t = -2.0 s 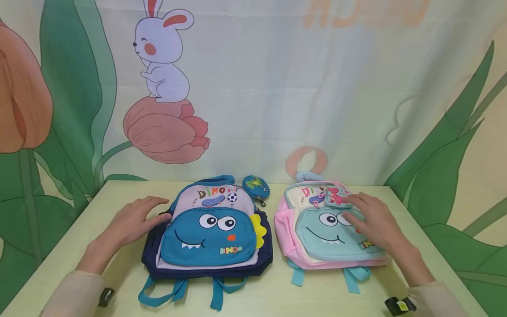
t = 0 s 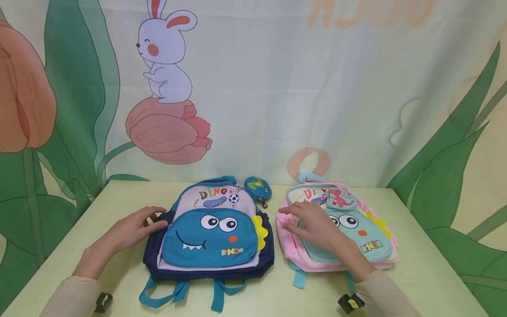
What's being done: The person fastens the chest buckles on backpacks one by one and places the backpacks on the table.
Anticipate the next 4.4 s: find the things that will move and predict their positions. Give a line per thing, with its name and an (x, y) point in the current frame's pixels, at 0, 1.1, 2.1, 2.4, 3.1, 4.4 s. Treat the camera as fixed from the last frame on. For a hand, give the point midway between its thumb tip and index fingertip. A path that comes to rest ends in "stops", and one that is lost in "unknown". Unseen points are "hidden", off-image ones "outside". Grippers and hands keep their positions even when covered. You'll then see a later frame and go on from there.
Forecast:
blue dinosaur backpack: (209, 232) (209, 232) (208, 231) (207, 230) (207, 228) (206, 216)
left hand: (174, 213) (177, 214) (176, 209) (175, 205) (175, 196) (177, 168)
right hand: (278, 214) (262, 220) (254, 226) (253, 228) (254, 229) (246, 228)

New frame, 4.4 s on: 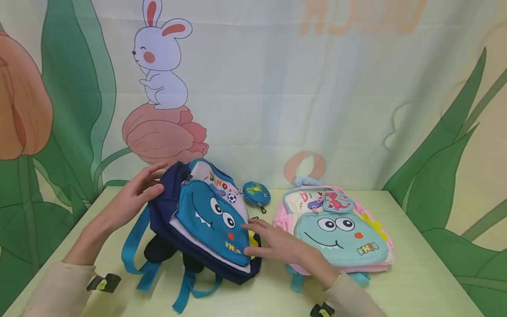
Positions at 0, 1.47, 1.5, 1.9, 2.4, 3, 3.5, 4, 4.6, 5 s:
blue dinosaur backpack: (203, 221) (208, 215) (208, 215) (210, 213) (217, 213) (227, 213) (234, 213) (240, 214) (244, 214) (247, 214)
left hand: (173, 174) (192, 169) (192, 169) (202, 165) (215, 166) (229, 164) (243, 164) (249, 164) (253, 174) (258, 185)
right hand: (243, 232) (232, 234) (232, 233) (230, 232) (231, 230) (241, 220) (249, 203) (251, 197) (262, 195) (268, 195)

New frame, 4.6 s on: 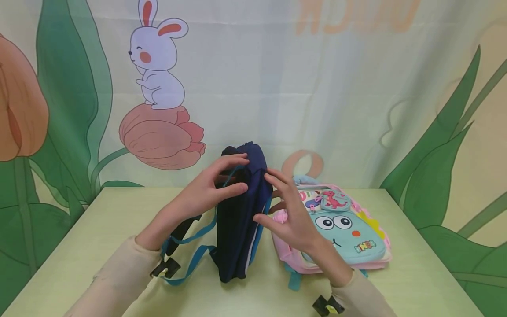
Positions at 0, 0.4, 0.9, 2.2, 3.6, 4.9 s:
blue dinosaur backpack: (242, 213) (244, 213) (247, 213) (252, 212) (244, 222) (219, 231)
left hand: (249, 173) (255, 184) (255, 195) (217, 206) (218, 225) (196, 225)
right hand: (259, 194) (265, 193) (272, 194) (286, 194) (287, 202) (268, 225)

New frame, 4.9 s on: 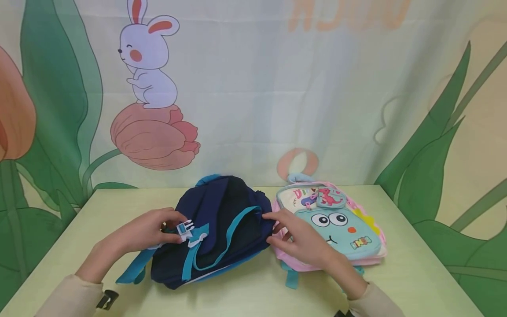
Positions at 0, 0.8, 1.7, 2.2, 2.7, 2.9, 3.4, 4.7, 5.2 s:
blue dinosaur backpack: (215, 231) (203, 234) stops
left hand: (192, 226) (183, 232) (183, 236) (184, 237) (184, 238) (184, 238) (184, 238) (181, 235) (182, 234)
right hand: (265, 224) (254, 241) (252, 249) (253, 246) (243, 235) (236, 231) (216, 230) (191, 239) (192, 240)

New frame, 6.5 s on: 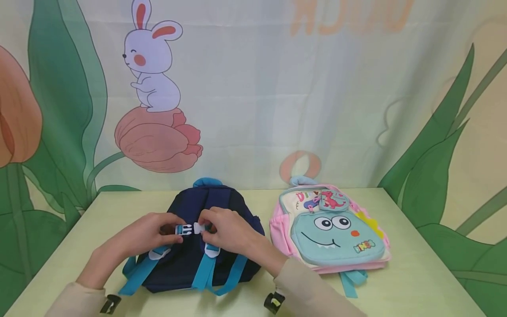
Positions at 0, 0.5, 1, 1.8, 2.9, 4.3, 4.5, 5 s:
left hand: (191, 228) (193, 224) (196, 225) (200, 227) (212, 234) (265, 236) (272, 236) (288, 238)
right hand: (206, 225) (211, 222) (208, 222) (206, 225) (223, 224) (281, 213) (290, 213) (309, 214)

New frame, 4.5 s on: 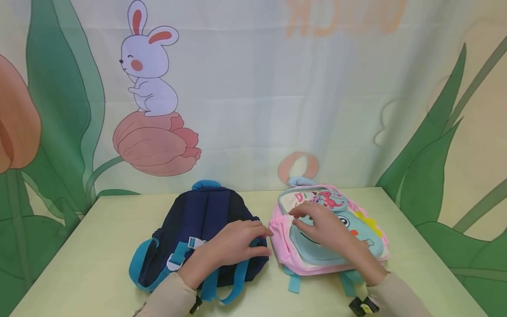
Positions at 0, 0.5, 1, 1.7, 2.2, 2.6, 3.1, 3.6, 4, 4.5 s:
left hand: (271, 237) (287, 239) (302, 242) (299, 249) (300, 251) (299, 252) (298, 252) (296, 253) stops
right hand: (288, 214) (307, 214) (328, 218) (347, 224) (349, 229) (353, 226) (353, 226) (354, 220) (356, 216) (364, 207)

